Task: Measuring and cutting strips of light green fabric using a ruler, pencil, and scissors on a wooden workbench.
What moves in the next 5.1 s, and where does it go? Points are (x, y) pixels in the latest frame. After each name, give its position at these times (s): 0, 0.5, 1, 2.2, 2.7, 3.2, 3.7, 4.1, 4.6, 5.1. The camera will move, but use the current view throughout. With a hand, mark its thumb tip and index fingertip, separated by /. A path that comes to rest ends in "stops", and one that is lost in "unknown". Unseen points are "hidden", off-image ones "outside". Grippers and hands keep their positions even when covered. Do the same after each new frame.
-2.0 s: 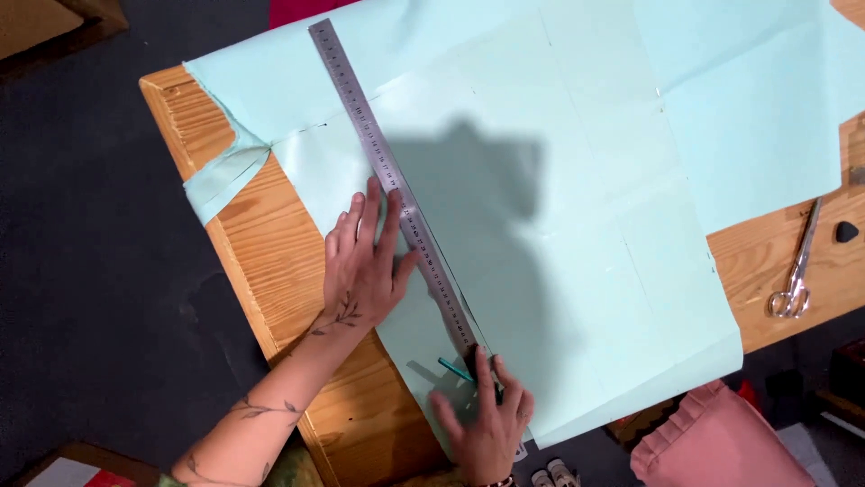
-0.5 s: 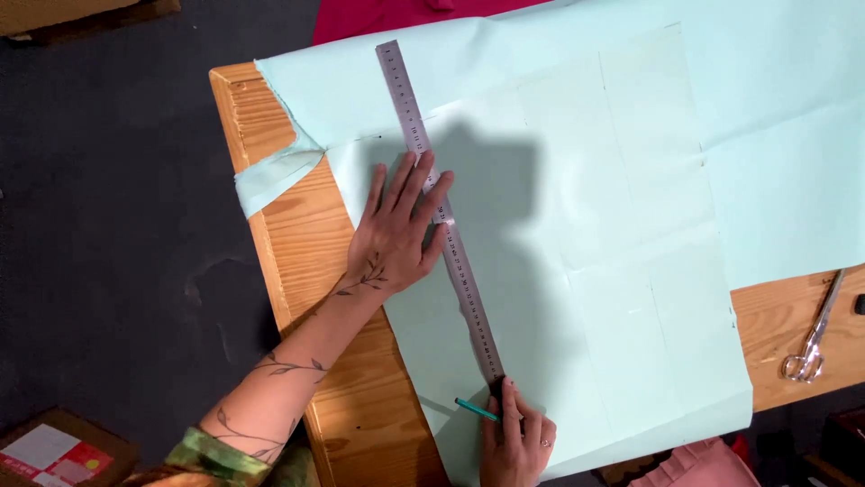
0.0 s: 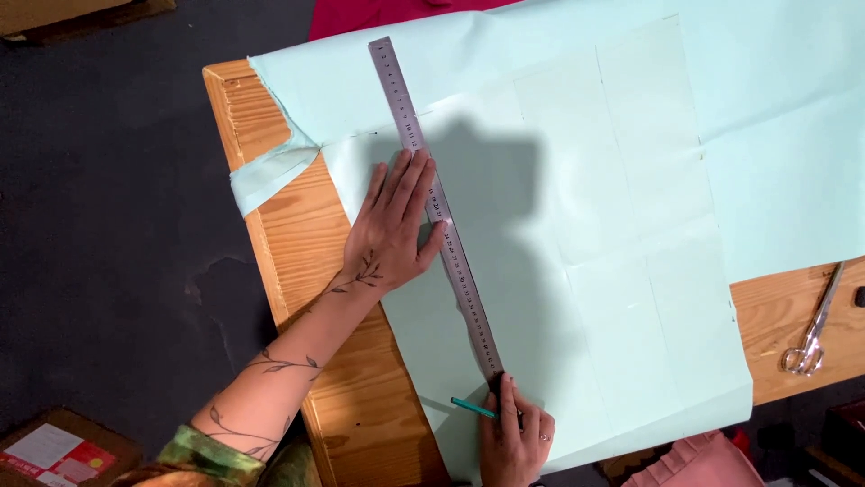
long steel ruler: (454, 257) (454, 259) (449, 253) (428, 185) (427, 182) (430, 187) stops
green pencil: (484, 411) (485, 411) (560, 351) (519, 57) (494, 89) (488, 97) stops
right hand: (496, 391)/(507, 378) (496, 392)/(506, 377) (571, 348)/(552, 332) (471, 89)/(477, 80) (436, 106)/(441, 98) (433, 109)/(432, 105) (434, 110)/(433, 105) (430, 107)/(432, 103) stops

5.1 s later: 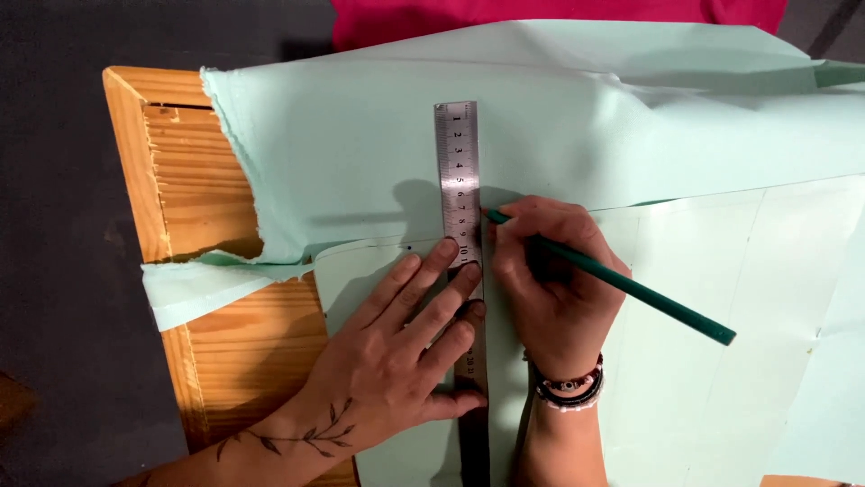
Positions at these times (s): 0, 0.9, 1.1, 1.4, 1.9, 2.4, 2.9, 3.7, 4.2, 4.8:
long steel ruler: (469, 345) (469, 346) (469, 346) (469, 347) (465, 349) (466, 361) (449, 426) (481, 402) (383, 418) outside
green pencil: (604, 273) (633, 268) (623, 265) (613, 265) (607, 262) (598, 259) (754, 277) outside outside outside
narrow light green fabric strip: (211, 285) (211, 285) (211, 285) (211, 285) (211, 285) (211, 285) (211, 285) (255, 358) (281, 431) (235, 465)
left hand: (487, 399)/(470, 316) (488, 397)/(467, 318) (487, 397)/(469, 316) (489, 397)/(468, 317) (486, 389)/(463, 321) (485, 391)/(464, 321) (352, 346)/(338, 320) (256, 476)/(215, 359) outside (340, 427)/(348, 322)
right hand: (509, 227)/(517, 232) (520, 226)/(533, 234) (518, 226)/(528, 227) (512, 226)/(523, 224) (507, 224)/(522, 221) (505, 222)/(516, 221) (603, 273)/(637, 315) outside outside outside

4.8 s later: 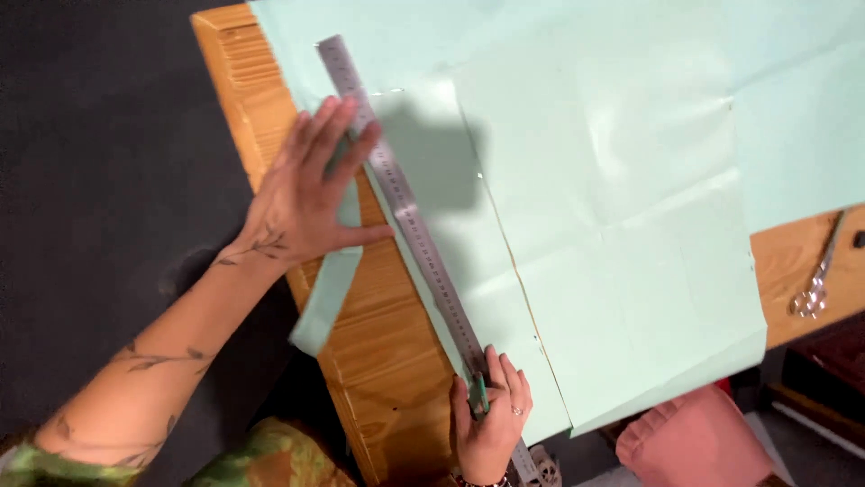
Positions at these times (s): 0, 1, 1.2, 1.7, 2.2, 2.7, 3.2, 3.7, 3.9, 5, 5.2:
long steel ruler: (431, 265) (423, 249) (424, 254) (422, 263) (418, 262) (414, 256) (415, 264) (413, 252) (413, 247) (418, 251) (421, 254)
green pencil: (481, 395) (483, 396) (465, 415) (472, 397) (497, 397) (502, 402) (511, 400) (524, 401) (539, 397) (562, 407) (565, 408)
left hand: (394, 235)/(376, 126) (399, 234)/(379, 142) (391, 231)/(380, 143) (398, 228)/(382, 145) (399, 230)/(381, 144) (401, 232)/(378, 147) (400, 232)/(379, 146) (400, 233)/(374, 143) stops
right hand: (461, 382)/(479, 404) (461, 386)/(482, 403) (463, 393)/(466, 414) (464, 388)/(474, 374) (460, 389)/(481, 369) (461, 387)/(481, 390) (464, 387)/(483, 374) (463, 387)/(488, 375) (469, 386)/(490, 380) (477, 402)/(498, 397) (477, 407)/(499, 399)

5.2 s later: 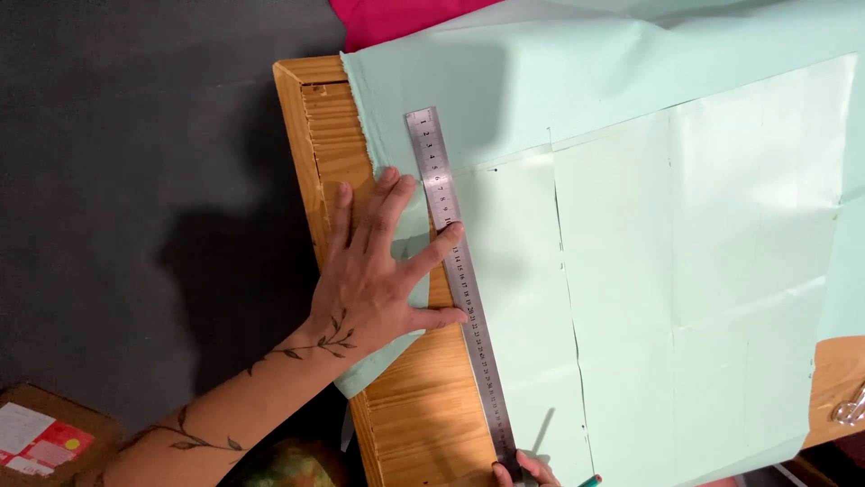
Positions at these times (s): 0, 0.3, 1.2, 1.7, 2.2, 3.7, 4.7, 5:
long steel ruler: (476, 327) (476, 328) (472, 321) (464, 298) (454, 275) (452, 296) (467, 258) (464, 254)
green pencil: (588, 482) (587, 482) (570, 358) (549, 204) (534, 213) (490, 241) (458, 258) (446, 247)
left hand: (469, 320)/(461, 227) (469, 321)/(462, 227) (468, 321)/(457, 227) (471, 319)/(457, 220) (464, 297)/(460, 221) (472, 315)/(457, 219) (449, 299)/(443, 218) (438, 260)/(436, 208)
right hand: (496, 463)/(519, 458) (496, 465)/(519, 457) (572, 455)/(587, 466) (481, 167)/(484, 168) (469, 173)/(474, 169) (446, 198)/(459, 204) (434, 205)/(436, 227) (422, 196)/(425, 208)

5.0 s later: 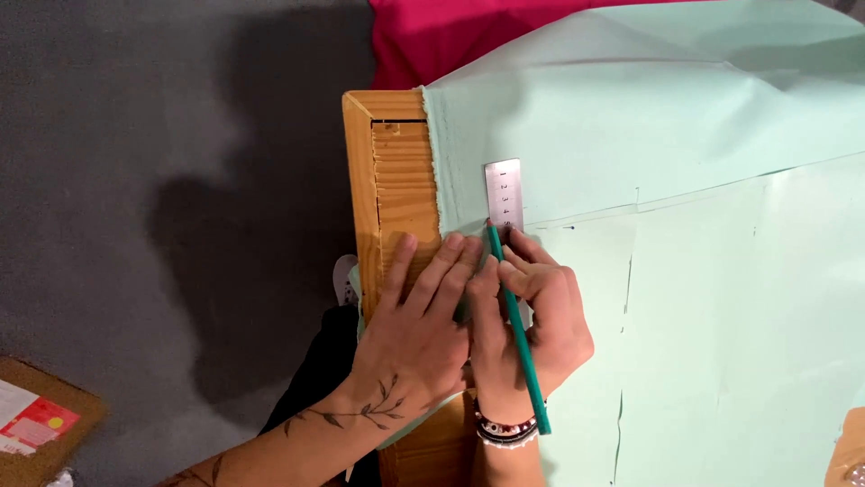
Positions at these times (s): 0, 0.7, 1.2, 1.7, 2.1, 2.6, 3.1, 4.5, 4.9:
long steel ruler: (522, 318) (518, 370) (511, 371) outside (772, 229) (751, 189) (748, 196) (764, 196) (761, 197)
green pencil: (518, 326) (638, 402) (537, 483) outside (828, 235) (831, 159) (831, 187) (809, 101) (781, 135)
narrow light green fabric strip: (436, 418) (436, 418) (436, 418) (431, 394) (436, 341) stops
left hand: (491, 320)/(494, 263) (516, 385)/(522, 283) (512, 339)/(487, 286) (506, 327)/(483, 293) (619, 347)/(578, 345) (654, 293)/(623, 233) (676, 317)/(621, 231) (654, 309)/(622, 224) (649, 309)/(623, 221)
right hand: (492, 263)/(495, 277) (592, 308)/(602, 318) (507, 443)/(539, 431) outside (735, 218)/(762, 217) (724, 165)/(768, 149) (739, 171)/(761, 171) (721, 141)/(744, 134) (710, 159)/(715, 165)

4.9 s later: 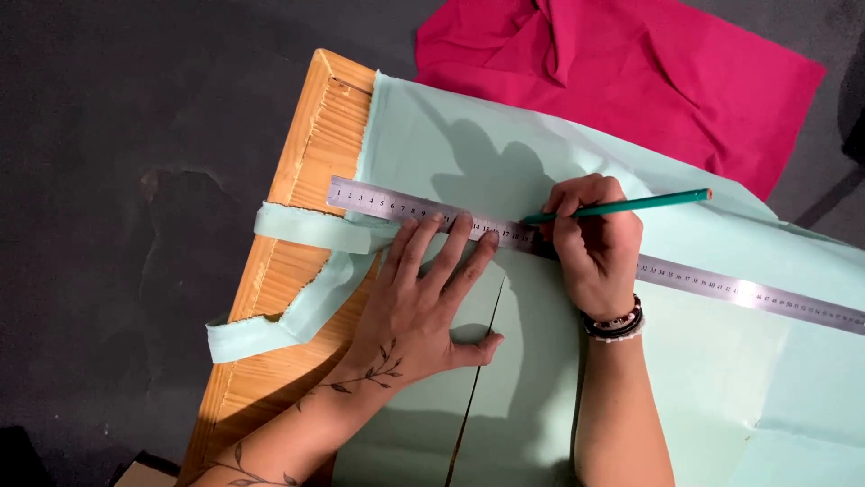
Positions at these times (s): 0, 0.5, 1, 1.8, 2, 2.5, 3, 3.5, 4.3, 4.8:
long steel ruler: (601, 258) (599, 258) (593, 257) (597, 261) (595, 260) (594, 263) (605, 260) (615, 366) outside (609, 481)
green pencil: (618, 207) (595, 234) (493, 217) (517, 177) (480, 189) (630, 247) (582, 257) (627, 435) outside outside
left hand: (501, 337)/(493, 237) (500, 343)/(493, 237) (494, 341)/(482, 246) (496, 345)/(484, 244) (495, 343)/(477, 254) (488, 353)/(488, 287) (362, 310)/(335, 261) (247, 479)/(243, 432) outside outside
right hand: (569, 212)/(570, 215) (548, 223)/(548, 230) (454, 210)/(450, 212) (471, 187)/(470, 182) (446, 196)/(438, 189) (623, 260)/(607, 247) (593, 260)/(590, 244) (659, 419)/(643, 401) outside/(668, 477) outside

